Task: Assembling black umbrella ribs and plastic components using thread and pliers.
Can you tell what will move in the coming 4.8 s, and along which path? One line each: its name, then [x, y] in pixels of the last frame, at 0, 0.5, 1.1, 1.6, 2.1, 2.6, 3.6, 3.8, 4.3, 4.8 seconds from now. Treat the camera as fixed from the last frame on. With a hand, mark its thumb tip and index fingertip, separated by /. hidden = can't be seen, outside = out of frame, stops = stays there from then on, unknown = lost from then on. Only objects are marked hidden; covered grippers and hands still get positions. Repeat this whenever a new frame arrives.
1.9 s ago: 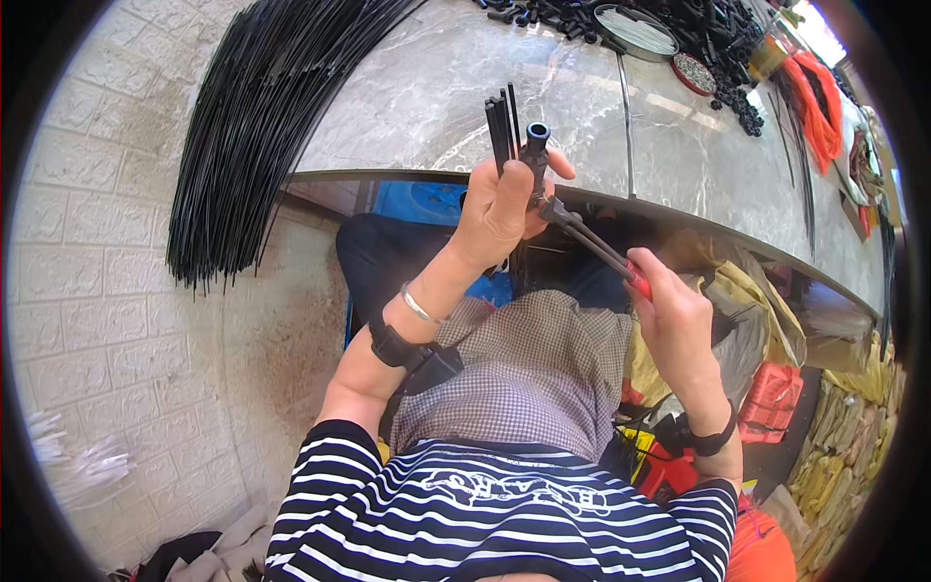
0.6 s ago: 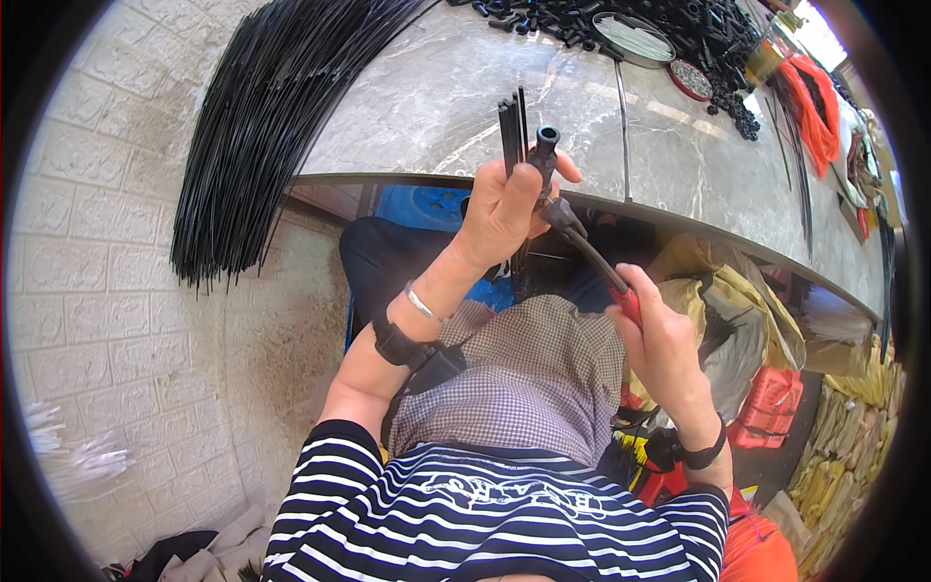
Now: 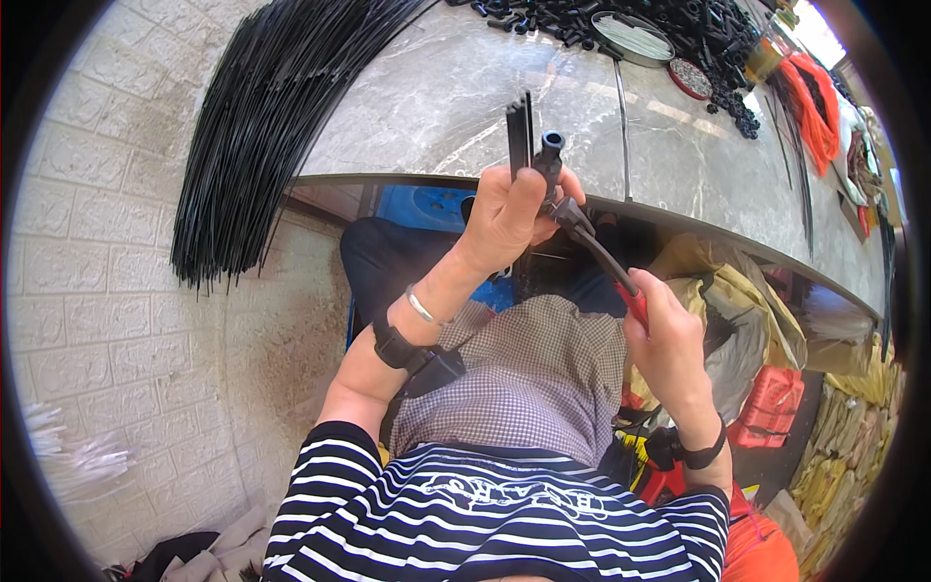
black umbrella rib assembly: [537, 178] [527, 168] [526, 170] [492, 157] [500, 171] [502, 172] [483, 203] [472, 206] [495, 216] [492, 215]
red-handled pliers: [614, 268] [600, 271] [597, 271] [652, 172] stops
small metal fastener: hidden hidden hidden hidden hidden hidden [710, 123] [674, 146] [517, 230] [514, 228]
left hand: [523, 176]/[574, 202] [513, 164]/[569, 198] [515, 167]/[568, 193] [458, 140]/[536, 168] [465, 166]/[542, 194] [476, 167]/[543, 195] [449, 186]/[522, 200] [447, 193]/[519, 206] [470, 215]/[541, 182] [466, 217]/[538, 183]
right hand: [634, 306]/[636, 276] [603, 318]/[612, 265] [604, 313]/[609, 283] [655, 214]/[670, 182] [694, 93]/[693, 87] [704, 73]/[697, 74] [735, 156]/[722, 133] [700, 184]/[687, 159] [532, 239]/[539, 213] [532, 239]/[538, 216]

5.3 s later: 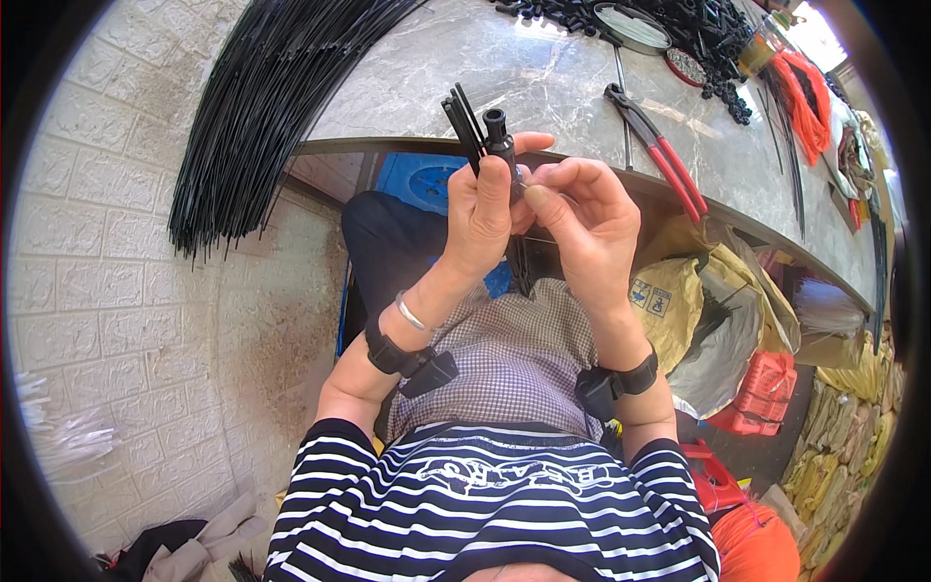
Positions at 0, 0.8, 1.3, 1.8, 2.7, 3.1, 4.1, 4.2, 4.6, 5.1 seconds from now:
black umbrella rib assembly: [503, 166] [501, 166] [429, 89] [295, 63] [326, 125] [350, 120] [283, 53] [311, 5] [523, 99] [512, 123]
red-handled pliers: [655, 144] [655, 144] [655, 144] [655, 144] [655, 144] [655, 144] [647, 138] [650, 140] [680, 222] [614, 245]
left hand: [487, 159]/[546, 147] [495, 161]/[550, 154] [401, 59]/[466, 64] [288, 3]/[334, 39] [349, 118]/[331, 119] [363, 115]/[332, 101] outside/[346, 44] unknown
right hand: [536, 194]/[540, 175] [533, 192]/[548, 170] [611, 173]/[607, 167] [644, 205]/[636, 199] [638, 247]/[630, 242] [638, 263]/[630, 259] [649, 165]/[666, 136] [650, 163]/[663, 136] [690, 264]/[658, 227] [654, 289]/[606, 271]

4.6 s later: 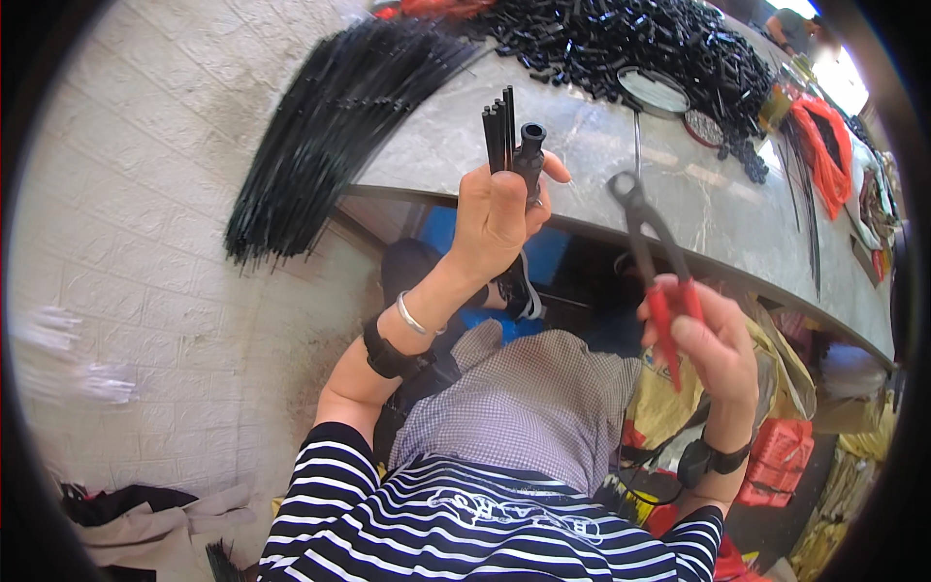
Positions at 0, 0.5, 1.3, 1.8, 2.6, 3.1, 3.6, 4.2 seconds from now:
black umbrella rib assembly: [522, 169] [519, 188] [526, 204] [536, 202] [536, 184] [525, 186] [527, 189] [483, 158]
red-handled pliers: [659, 276] [596, 300] [602, 310] [618, 300] [610, 283] [599, 263] [600, 264] [644, 215]
left hand: [503, 181]/[558, 177] [509, 211]/[554, 194] [513, 231]/[561, 208] [531, 225]/[567, 211] [524, 174]/[567, 204] [483, 141]/[569, 171] [493, 145]/[565, 189] [499, 145]/[531, 148]
right hand: [676, 319]/[652, 285] [634, 339]/[597, 322] [629, 348]/[599, 343] [650, 341]/[630, 338] [628, 329]/[630, 334] [616, 316]/[618, 319] [613, 318]/[617, 317] [658, 259]/[664, 235]

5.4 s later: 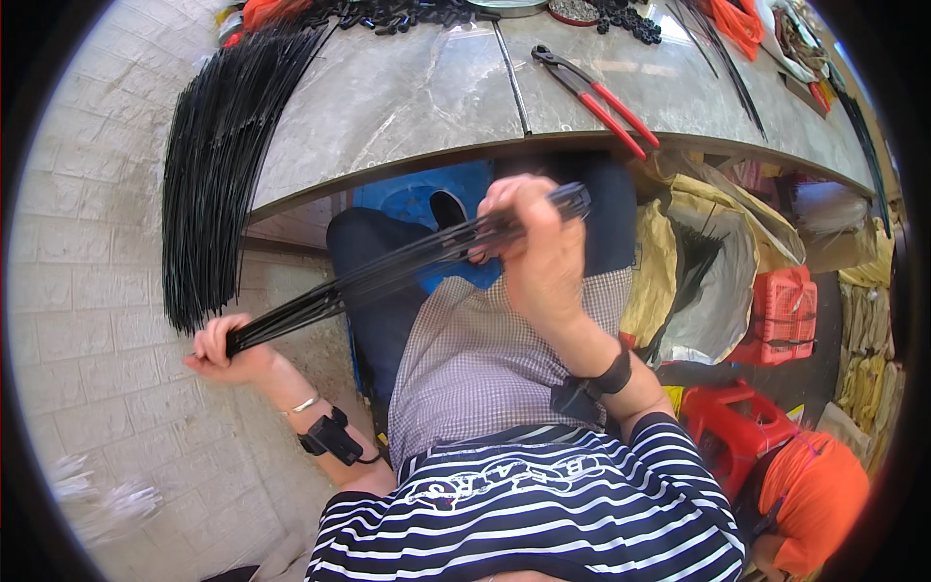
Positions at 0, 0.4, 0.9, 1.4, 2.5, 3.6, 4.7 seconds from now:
black umbrella rib assembly: [400, 266] [557, 163] [415, 283] [411, 315] [442, 193] [459, 200] [439, 164]
left hand: [184, 357]/[202, 352] [447, 317]/[455, 260] [374, 268]/[366, 95] [383, 218]/[383, 141] [433, 93]/[441, 51] [452, 105]/[462, 54] [433, 110]/[418, 61]
right hand: [534, 180]/[500, 193] [548, 87]/[550, 85] [397, 234]/[404, 204] [385, 256]/[398, 241] [441, 124]/[452, 152] [445, 148]/[470, 142] [634, 58]/[625, 52]

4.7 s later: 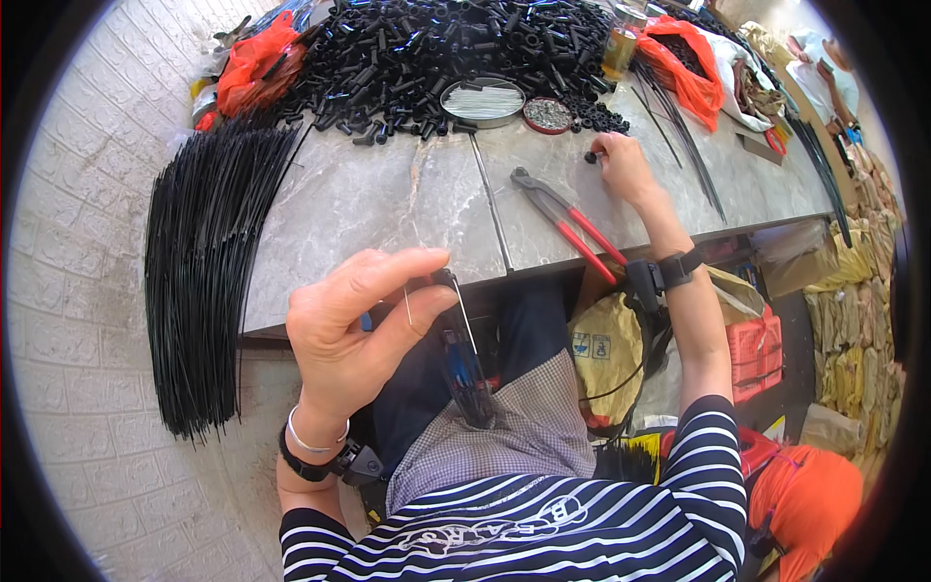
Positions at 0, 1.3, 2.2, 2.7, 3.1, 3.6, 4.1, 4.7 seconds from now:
black umbrella rib assembly: [463, 361] [473, 368] [454, 387] [446, 385] [436, 387] [427, 392] [420, 402] [419, 412]
round black plastic notch cap: [592, 157] [496, 259] [446, 263] [440, 260] [425, 264] [407, 272] [391, 288] [389, 317]
left hand: [449, 299]/[437, 256] [485, 268]/[475, 231] [441, 285]/[442, 232] [430, 282]/[425, 231] [433, 297]/[428, 240] [404, 296]/[407, 249] [410, 309]/[410, 251] [391, 353]/[417, 288]
right hand: [604, 153]/[595, 147] [534, 264]/[510, 237] [478, 290]/[470, 267] [474, 289]/[439, 247] [471, 298]/[435, 241] [432, 294]/[416, 262] [431, 301]/[411, 285] [428, 344]/[433, 319]

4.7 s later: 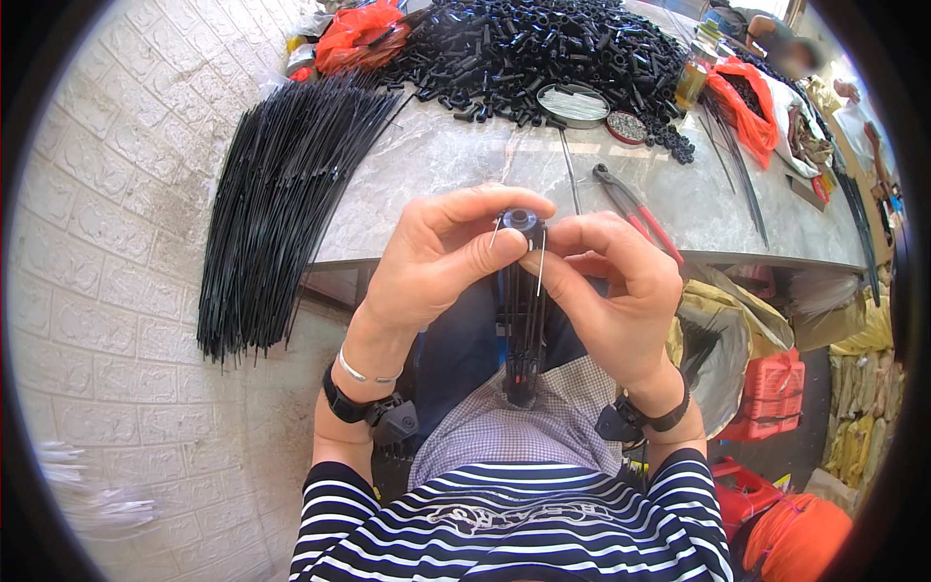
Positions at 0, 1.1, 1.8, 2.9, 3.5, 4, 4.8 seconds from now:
black umbrella rib assembly: [522, 316] [531, 312] [533, 321] [551, 304] [512, 316] [515, 294] [569, 327]
round black plastic notch cap: [519, 221] [533, 200] [542, 200] [551, 202] [515, 206] [525, 165] [572, 312]
left hand: [523, 243]/[541, 208] [527, 219]/[544, 178] [529, 234]/[535, 183] [555, 235]/[556, 175] [517, 224]/[535, 196] [524, 186]/[565, 139] [579, 330]/[583, 273]
right hand: [539, 258]/[552, 233] [549, 243]/[560, 226] [544, 255]/[557, 213] [549, 239]/[557, 237] [511, 247]/[535, 240] [524, 263]/[528, 244] [589, 323]/[593, 322]

